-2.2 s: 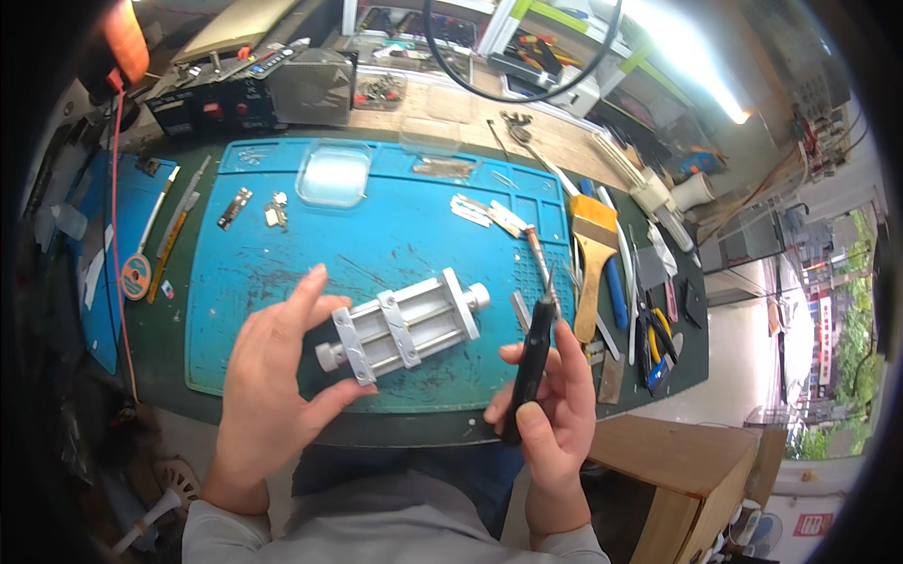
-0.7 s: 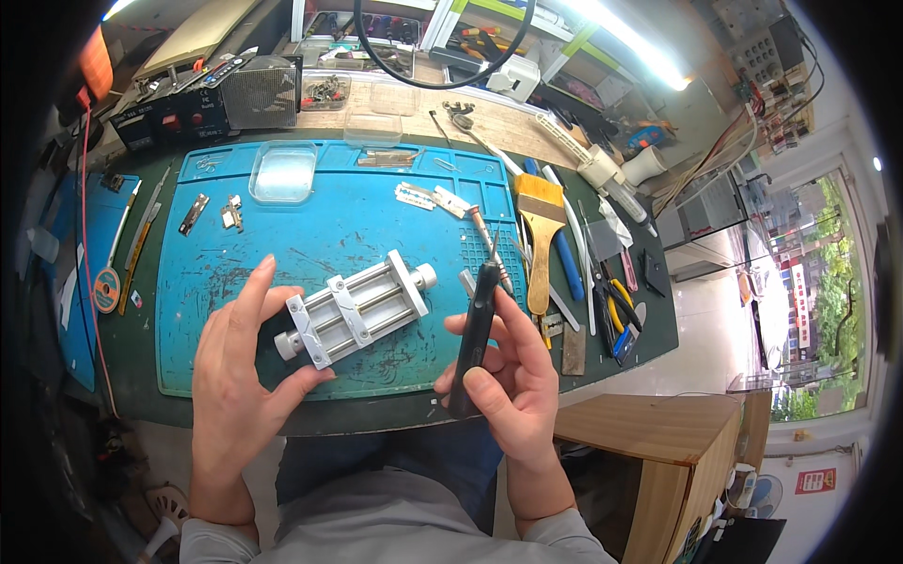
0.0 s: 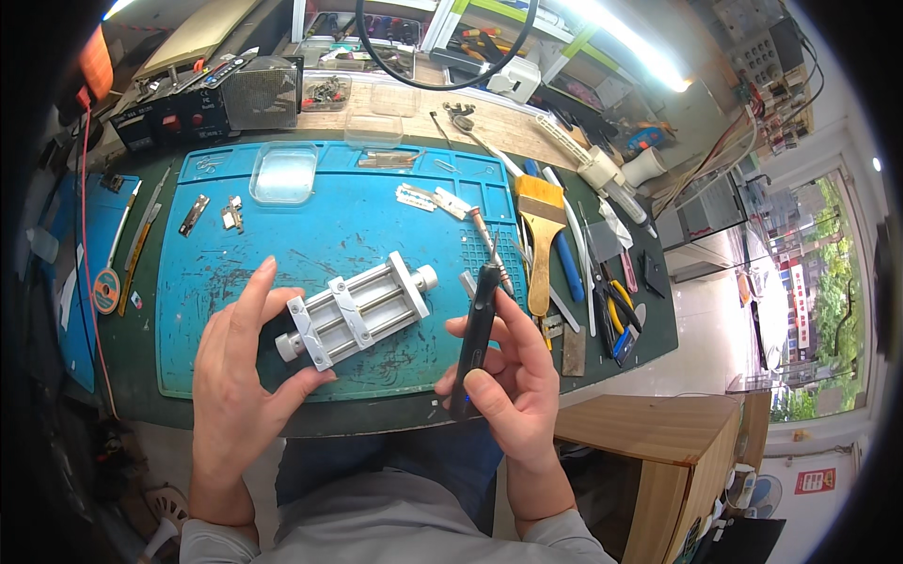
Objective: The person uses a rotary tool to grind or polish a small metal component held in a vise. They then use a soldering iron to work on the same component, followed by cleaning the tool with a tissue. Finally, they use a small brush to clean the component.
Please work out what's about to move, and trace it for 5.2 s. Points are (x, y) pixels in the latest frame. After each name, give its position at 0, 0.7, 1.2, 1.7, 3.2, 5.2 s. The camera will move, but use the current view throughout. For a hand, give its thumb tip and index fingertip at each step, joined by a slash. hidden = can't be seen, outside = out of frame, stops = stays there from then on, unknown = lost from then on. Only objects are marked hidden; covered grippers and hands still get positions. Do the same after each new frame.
black pen-style rotary tool: (476, 338) (474, 334) (430, 445) (398, 446) (389, 443) (384, 437)
left hand: (318, 378)/(270, 262) (319, 377)/(272, 262) (334, 389)/(279, 268) (344, 407)/(297, 302) unknown
right hand: (468, 380)/(489, 288) (471, 376)/(497, 286) (394, 486)/(399, 420) (361, 448)/(365, 393) stops

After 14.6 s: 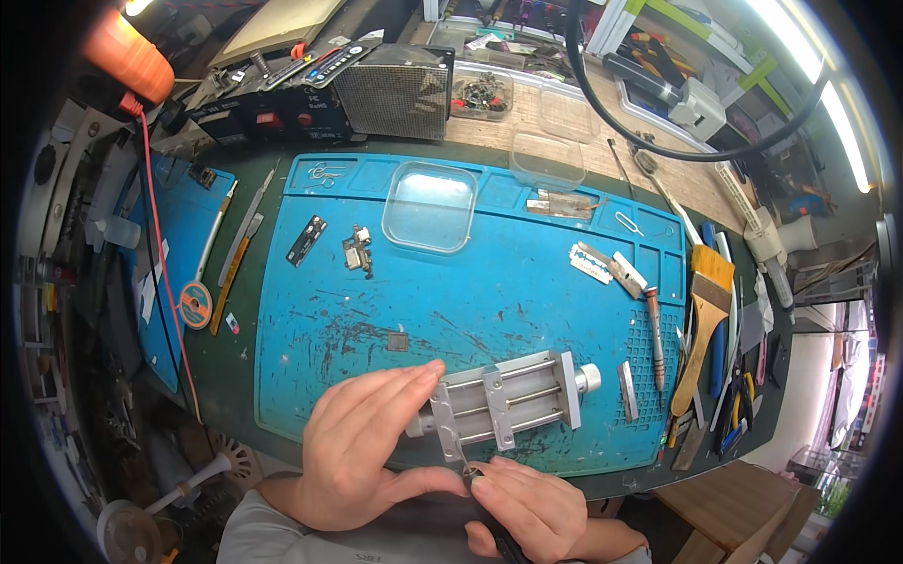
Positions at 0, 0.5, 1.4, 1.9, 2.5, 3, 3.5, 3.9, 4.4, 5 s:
black pen-style rotary tool: hidden (496, 528) (496, 529) (494, 527) (494, 528) (531, 507) (484, 553) outside outside (431, 549)

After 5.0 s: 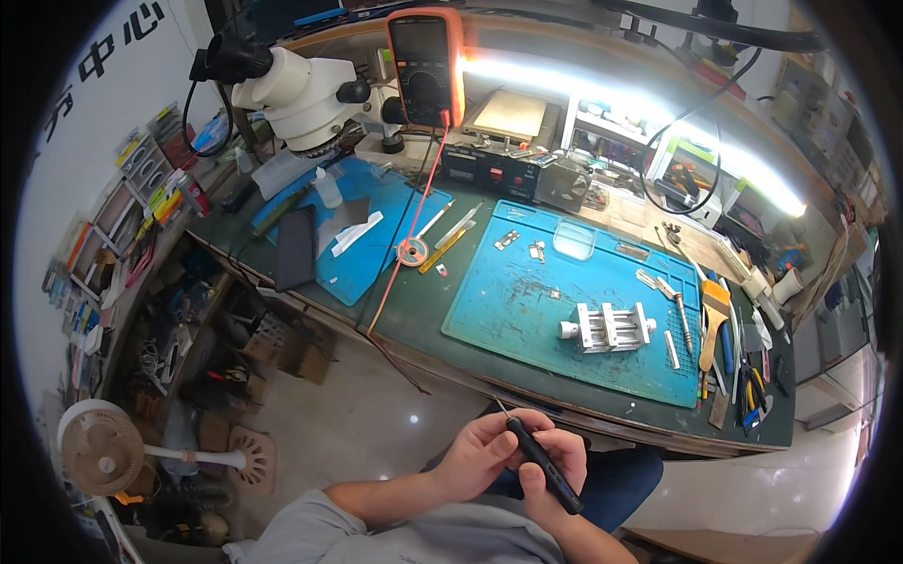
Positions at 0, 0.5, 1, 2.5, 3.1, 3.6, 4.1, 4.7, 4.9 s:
black pen-style rotary tool: (540, 461) (576, 458) (545, 502) (391, 469) (391, 464) (388, 456) (395, 458) (390, 456) (387, 469)
white tissue: (356, 233) (356, 233) (367, 218) (384, 420) (390, 414) (384, 407) (384, 405) (380, 404) (387, 416)
left hand: (500, 434)/(537, 423) (378, 345)/(393, 333) (351, 233)/(354, 224) (351, 413)/(372, 408) (355, 405)/(379, 400) (350, 407)/(369, 394) (352, 406)/(371, 393) (348, 398)/(370, 393) (349, 406)/(367, 406)
right hand: (518, 474)/(536, 437) (557, 467)/(575, 427) (530, 506)/(544, 464) (376, 468)/(385, 432) (369, 453)/(387, 425) (372, 457)/(378, 423) (378, 456)/(382, 421) (370, 453)/(377, 420) (364, 459)/(376, 432)

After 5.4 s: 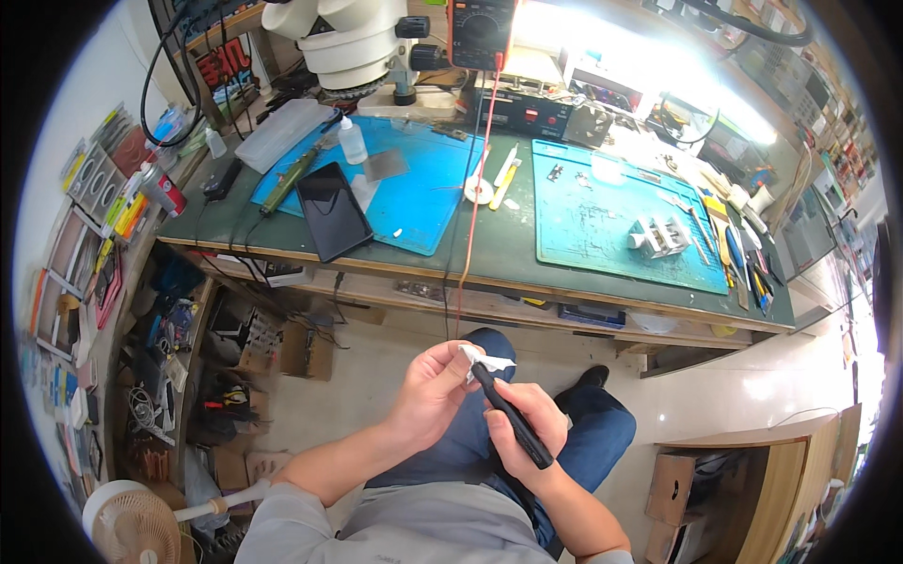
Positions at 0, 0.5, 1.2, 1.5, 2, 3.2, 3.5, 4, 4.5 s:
black pen-style rotary tool: (509, 413) (496, 421) (463, 433) (460, 431) (504, 401) (571, 237) (587, 251) (600, 272) (595, 307)
white tissue: (484, 362) (480, 368) (453, 382) (451, 379) (471, 384) (412, 221) stops
left hand: (462, 355)/(479, 354) (457, 357)/(478, 360) (441, 382)/(426, 389) (428, 367)/(415, 381) (454, 381)/(456, 380) (298, 108)/(302, 104) (338, 100)/(343, 95) (350, 98)/(352, 98) (354, 101)/(357, 101)
right hand: (488, 413)/(496, 385) (473, 415)/(479, 391) (451, 444)/(463, 412) (447, 446)/(456, 405) (463, 401)/(471, 390) (555, 219)/(546, 228) (585, 231)/(577, 239) (605, 248)/(596, 257) (618, 284)/(608, 291)

